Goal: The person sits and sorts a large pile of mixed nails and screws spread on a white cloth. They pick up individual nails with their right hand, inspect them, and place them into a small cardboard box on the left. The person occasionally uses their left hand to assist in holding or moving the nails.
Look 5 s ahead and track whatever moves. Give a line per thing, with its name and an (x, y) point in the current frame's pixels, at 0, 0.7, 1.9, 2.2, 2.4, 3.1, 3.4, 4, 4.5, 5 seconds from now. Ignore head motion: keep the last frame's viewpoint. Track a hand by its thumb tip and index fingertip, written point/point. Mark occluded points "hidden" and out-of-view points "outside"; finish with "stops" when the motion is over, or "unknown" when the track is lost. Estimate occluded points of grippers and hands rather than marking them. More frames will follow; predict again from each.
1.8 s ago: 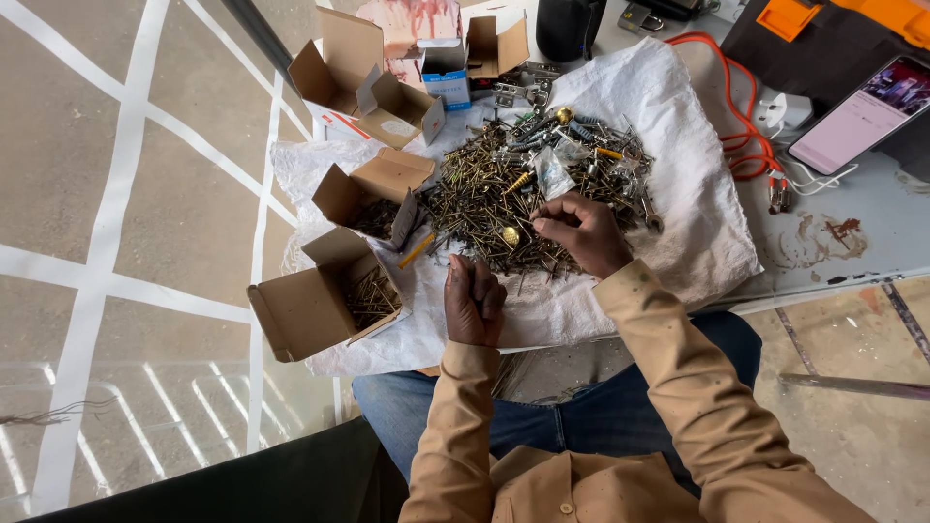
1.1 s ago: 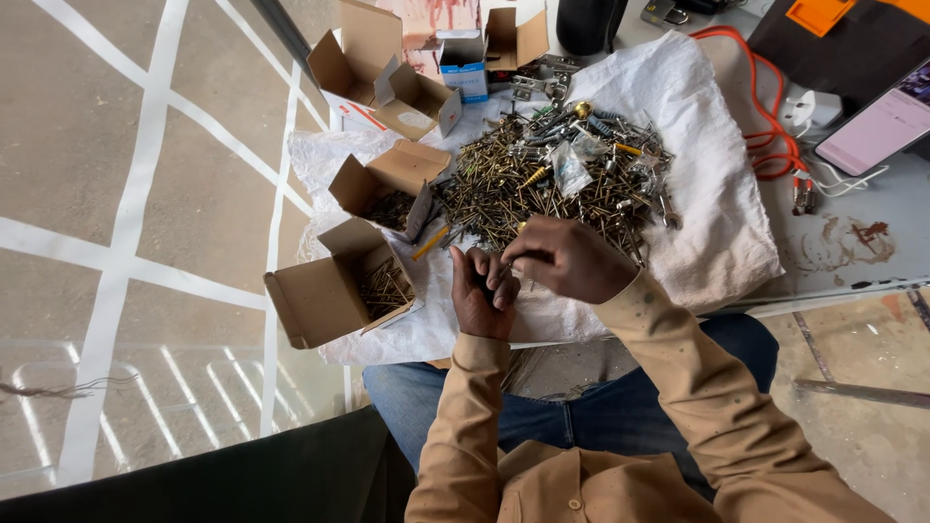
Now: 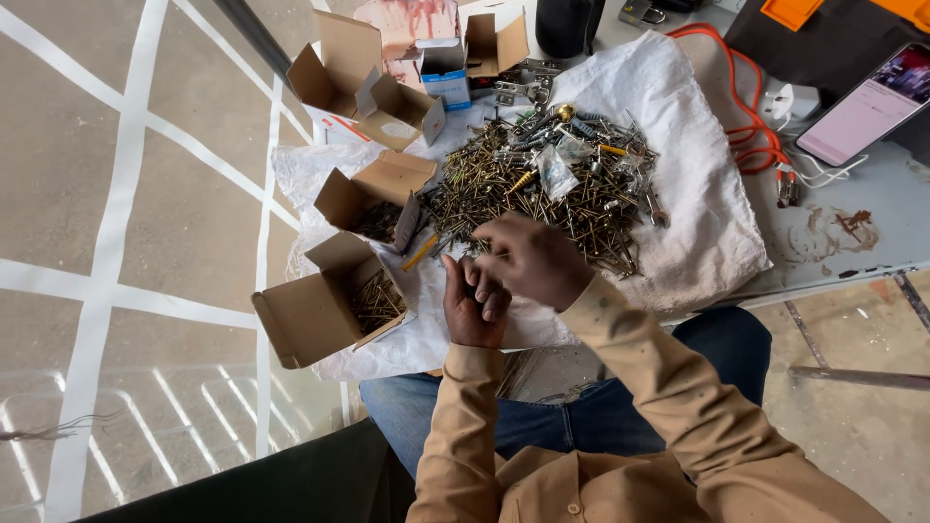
handful of small black screws: (472, 291) (472, 296) (475, 294) (473, 294) (474, 293) hidden hidden (503, 303) stops
left hand: (440, 259)/(471, 282) (438, 261)/(469, 285) (440, 257)/(468, 285) (441, 256)/(470, 284) (441, 256)/(470, 283) (469, 264)/(488, 282) (454, 269)/(483, 294) (473, 260)/(497, 295) stops
right hand: (478, 258)/(472, 237) (531, 237)/(525, 220) (556, 240)/(556, 229) (546, 244)/(541, 228) (545, 238)/(542, 231) (504, 284)/(508, 281) (642, 213)/(652, 190) (833, 93)/outside (833, 98)/outside (839, 91)/outside

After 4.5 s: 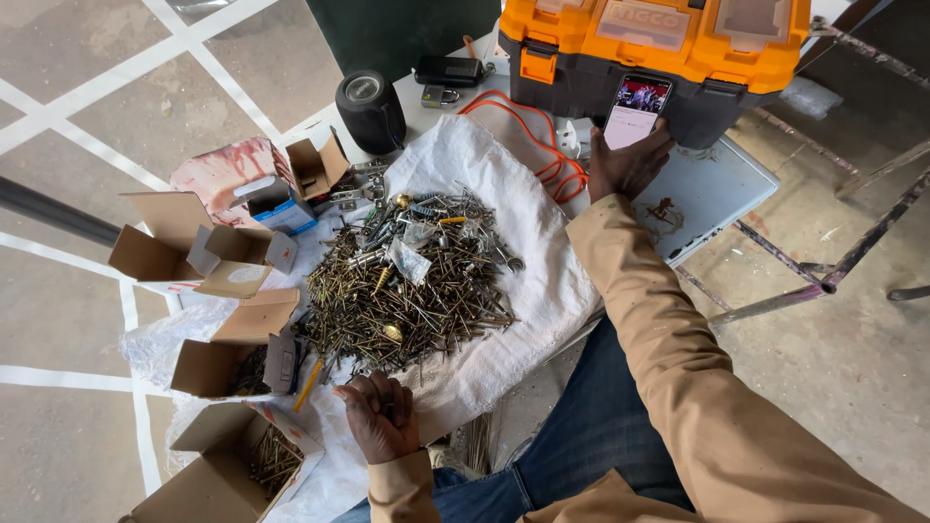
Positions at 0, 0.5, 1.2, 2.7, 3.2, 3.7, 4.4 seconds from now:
handful of small black screws: (384, 413) (384, 412) (384, 411) hidden hidden hidden (352, 419)
left hand: (336, 387)/(375, 409) (336, 386)/(374, 408) (338, 388)/(375, 409) (308, 407)/(357, 424) (307, 399)/(346, 408) stops
right hand: (593, 129)/(660, 119) (593, 124)/(660, 122) (595, 125)/(661, 118) (595, 134)/(660, 122) (503, 245)/(511, 245) (432, 299)/(433, 283) (424, 294)/(425, 286)

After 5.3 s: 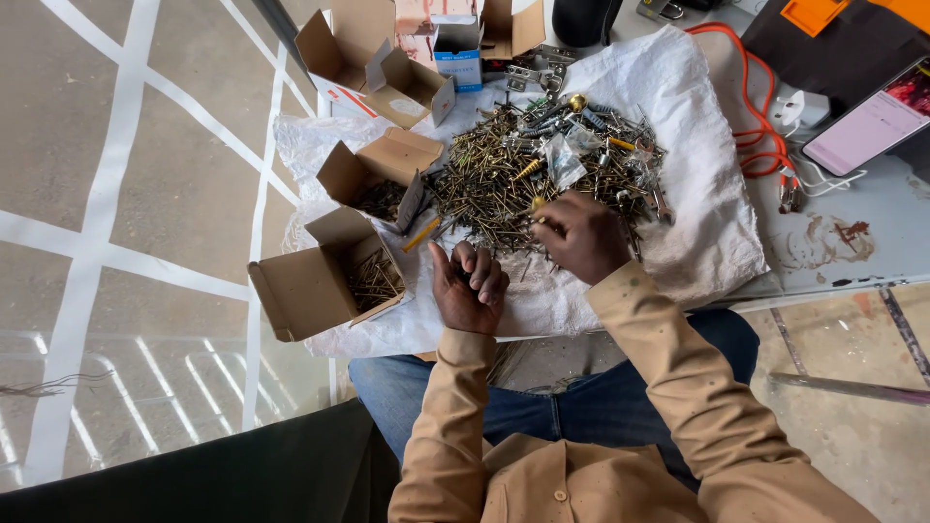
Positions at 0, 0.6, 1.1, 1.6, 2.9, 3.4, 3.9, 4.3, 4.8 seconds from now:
right hand: (533, 226)/(537, 221) (569, 204)/(566, 200) (559, 208)/(558, 203) (476, 291)/(475, 290) (492, 279)/(490, 275) (482, 293)/(482, 290) (544, 232)/(549, 222) (578, 210)/(580, 210) (584, 197)/(584, 197)

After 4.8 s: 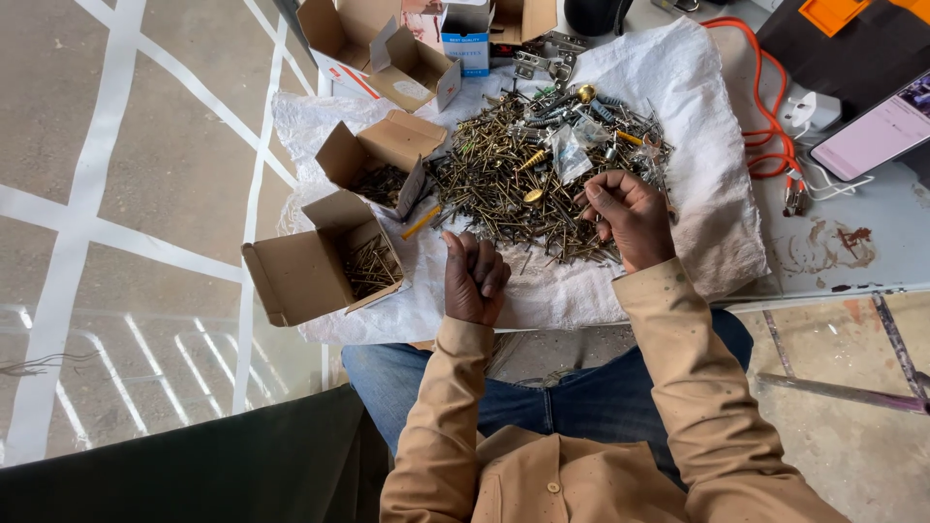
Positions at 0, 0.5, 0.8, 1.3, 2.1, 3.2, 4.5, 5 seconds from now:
right hand: (588, 188)/(588, 187) (551, 217)/(542, 216) (480, 246)/(475, 235) (540, 240)/(536, 236) (566, 206)/(565, 205) (576, 196)/(577, 192) (518, 225)/(518, 221) (462, 258)/(466, 260)

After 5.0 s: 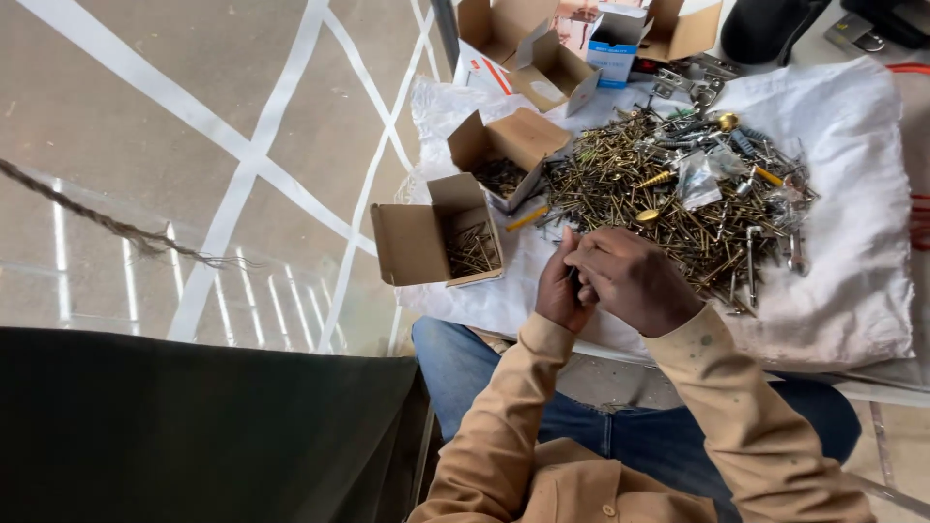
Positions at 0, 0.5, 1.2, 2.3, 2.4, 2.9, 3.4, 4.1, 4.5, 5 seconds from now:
left hand: (566, 230)/(583, 259) (556, 228)/(581, 254) (570, 238)/(581, 250) (541, 228)/(587, 252) (545, 230)/(589, 253) (541, 229)/(568, 266) (537, 233)/(565, 272) (534, 231)/(570, 266) (539, 229)/(562, 267) (530, 232)/(557, 271)
right hand: (573, 259)/(576, 262) (610, 242)/(624, 238) (614, 263)/(628, 246) (621, 262)/(616, 255) (605, 270)/(595, 264) (638, 218)/(638, 199) (625, 270)/(629, 256) (613, 261)/(617, 252) (605, 226)/(605, 222) (598, 261)/(609, 254)

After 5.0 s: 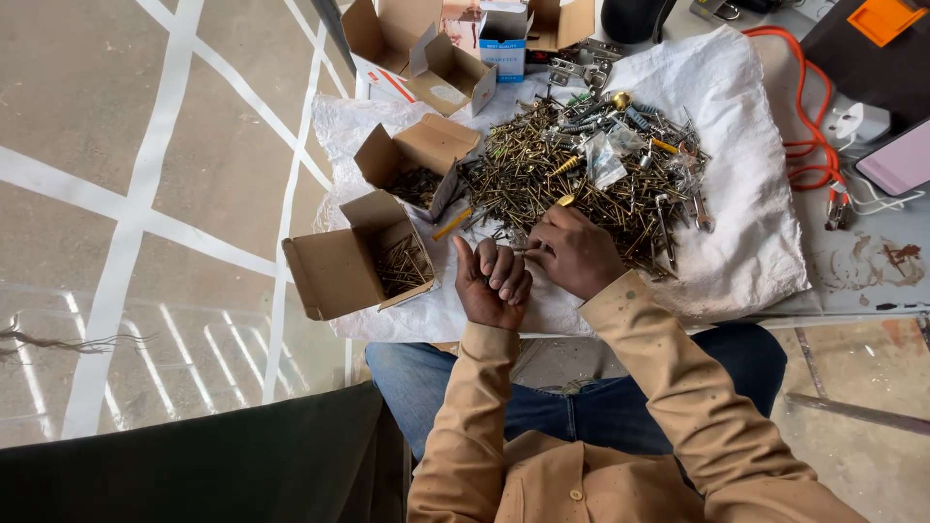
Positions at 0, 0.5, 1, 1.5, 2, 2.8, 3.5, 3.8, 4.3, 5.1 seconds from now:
left hand: (453, 238)/(486, 272) (459, 237)/(489, 268) (461, 235)/(497, 262) (471, 234)/(489, 272) (475, 235)/(492, 271) (474, 231)/(494, 264) (477, 233)/(495, 258) (470, 236)/(496, 255) (488, 235)/(499, 253) (474, 235)/(497, 266)
right hand: (526, 253)/(535, 245) (565, 222)/(568, 216) (513, 277)/(495, 256) (551, 228)/(544, 217) (553, 232)/(551, 225) (571, 212)/(576, 207) (501, 273)/(499, 281) (511, 280)/(507, 279) (634, 235)/(639, 222) (640, 236)/(650, 233)

